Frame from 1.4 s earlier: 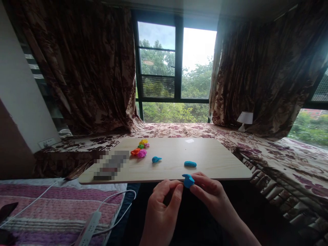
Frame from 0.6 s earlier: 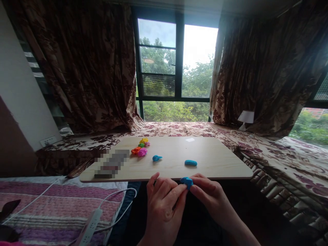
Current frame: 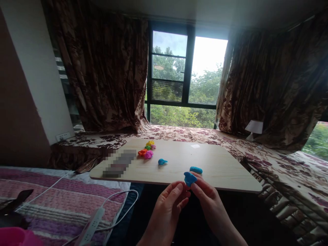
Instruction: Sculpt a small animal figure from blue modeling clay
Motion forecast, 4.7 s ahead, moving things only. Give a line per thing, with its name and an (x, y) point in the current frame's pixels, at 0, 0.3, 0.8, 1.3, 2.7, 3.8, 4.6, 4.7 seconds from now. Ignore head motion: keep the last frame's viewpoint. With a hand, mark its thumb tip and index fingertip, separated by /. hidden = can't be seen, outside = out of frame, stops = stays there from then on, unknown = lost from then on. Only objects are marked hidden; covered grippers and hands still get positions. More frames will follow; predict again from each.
blue clay animal head with ears: (190, 179) (185, 180) (185, 178) (184, 180) (183, 182) (183, 185) (191, 184) (191, 184)
left hand: (181, 185)/(184, 183) (181, 185)/(183, 181) (180, 182)/(182, 177) (180, 182)/(182, 179) (177, 183)/(183, 180) (180, 184)/(184, 181) (186, 193)/(193, 188) (186, 193)/(194, 188)
right hand: (193, 185)/(189, 175) (188, 186)/(182, 178) (192, 185)/(187, 182) (188, 186)/(185, 182) (191, 189)/(188, 188) (189, 193)/(184, 180) (194, 191)/(189, 181) (194, 192)/(188, 183)

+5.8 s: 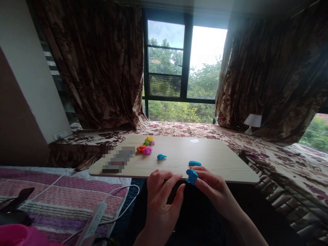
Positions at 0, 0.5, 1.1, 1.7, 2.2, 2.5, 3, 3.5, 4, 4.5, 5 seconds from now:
blue clay animal head with ears: (192, 176) (191, 179) (188, 180) (185, 185) (185, 186) (189, 184) (188, 186) (192, 184) (188, 186) (193, 178) (175, 177)
left hand: (180, 188)/(183, 177) (181, 186)/(184, 178) (184, 177)/(186, 184) (181, 175)/(184, 185) (181, 178)/(185, 184) (183, 180)/(185, 176) (184, 182)/(189, 178) (183, 187)/(194, 179) (181, 184)/(190, 179) (183, 183)/(184, 178) (173, 179)/(172, 173)
right hand: (196, 182)/(189, 175) (195, 185)/(190, 175) (193, 185)/(188, 175) (190, 189)/(185, 180) (191, 192)/(186, 182) (195, 190)/(190, 182) (193, 192)/(189, 186) (195, 190)/(190, 183) (193, 190)/(188, 186) (198, 183)/(192, 176) (198, 164)/(194, 157)

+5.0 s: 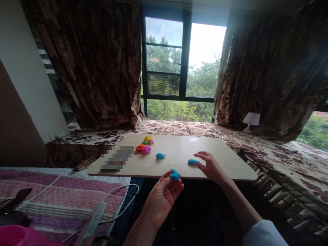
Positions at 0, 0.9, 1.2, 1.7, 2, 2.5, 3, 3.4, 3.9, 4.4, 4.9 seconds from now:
blue clay animal head with ears: (175, 176) (174, 170) (173, 169) (174, 169) (174, 170) (175, 171) stops
blue clay cylinder body: (193, 162) (182, 176) (181, 175) (182, 176) (183, 176) (187, 175) (187, 175) (187, 175) (186, 175) stops
left hand: (173, 177)/(171, 171) (176, 175)/(171, 169) (177, 177)/(173, 169) (174, 174)/(172, 169) (177, 175)/(172, 169) (177, 177)/(173, 169) (177, 177)/(174, 170) (176, 176)/(175, 170) (176, 174)/(176, 168) (175, 176)/(178, 170) (174, 176)/(176, 171)
right hand: (197, 163)/(194, 156) (184, 181)/(179, 174) (183, 181)/(179, 172) (182, 181)/(179, 171) (183, 181)/(180, 171) (186, 180)/(184, 170) (186, 180)/(184, 170) (185, 179)/(183, 170) (184, 179)/(182, 169) (184, 176)/(180, 170) (183, 178)/(179, 173)

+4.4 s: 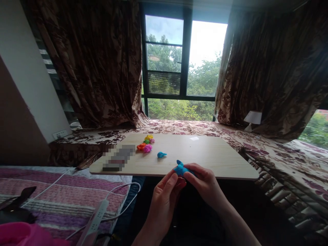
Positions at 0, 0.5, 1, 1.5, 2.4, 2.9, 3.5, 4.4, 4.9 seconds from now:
blue clay cylinder body: (187, 172) (185, 173) (186, 173) (183, 174) (182, 181) (182, 183) (183, 183) (190, 176) (191, 177)

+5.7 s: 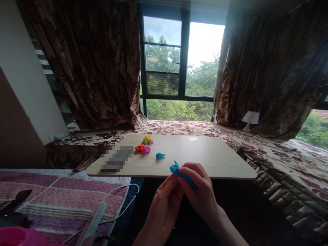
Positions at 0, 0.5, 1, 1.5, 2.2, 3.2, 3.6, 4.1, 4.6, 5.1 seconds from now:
blue clay animal head with ears: (174, 168) (175, 168) (172, 166) (172, 168) (175, 167) (173, 166) (170, 168) (168, 169) (165, 172) (177, 164)
blue clay cylinder body: (188, 180) (187, 180) (185, 175) (186, 174) (181, 174) (180, 172) (181, 175) (181, 176) (179, 180) (185, 167)
left hand: (177, 177)/(177, 169) (178, 177)/(178, 170) (176, 175)/(175, 167) (175, 174)/(175, 169) (175, 177)/(175, 170) (171, 176)/(172, 170) (172, 175)/(174, 171) (174, 180)/(175, 170) (171, 173)/(175, 171) (174, 177)/(174, 170)
right hand: (183, 179)/(178, 171) (183, 179)/(176, 172) (183, 180)/(183, 165) (183, 178)/(180, 170) (184, 176)/(178, 168) (181, 175)/(177, 168) (178, 177)/(175, 171) (178, 176)/(174, 170) (177, 180)/(172, 173) (187, 168)/(183, 161)

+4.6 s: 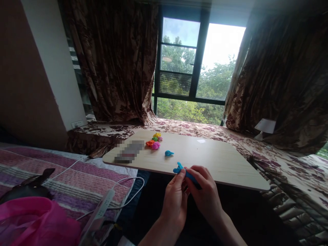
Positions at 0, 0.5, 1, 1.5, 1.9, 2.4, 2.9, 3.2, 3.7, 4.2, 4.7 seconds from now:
blue clay animal head with ears: (178, 169) (190, 162) (193, 161) (188, 157) (190, 157) (191, 157) (198, 164) (198, 164) (196, 165) (196, 167) (199, 169)
blue clay cylinder body: (191, 178) (198, 166) (201, 165) (194, 167) (193, 170) (191, 168) (189, 167) (189, 168) (188, 169) (186, 173) (186, 175)
left hand: (184, 170)/(188, 169) (187, 175)/(186, 167) (187, 158)/(189, 152) (190, 166)/(188, 159) (190, 167)/(187, 160) (190, 167)/(190, 160) (192, 171)/(195, 161) (194, 171)/(196, 159) (194, 171)/(195, 159) (193, 173)/(195, 162) (194, 174)/(197, 162)
right hand: (189, 178)/(184, 170) (201, 168)/(196, 161) (204, 166)/(198, 163) (196, 162)/(191, 159) (196, 164)/(190, 159) (196, 165)/(191, 158) (204, 164)/(197, 158) (202, 165)/(198, 161) (203, 164)/(196, 160) (199, 165)/(193, 162) (201, 168)/(194, 168)

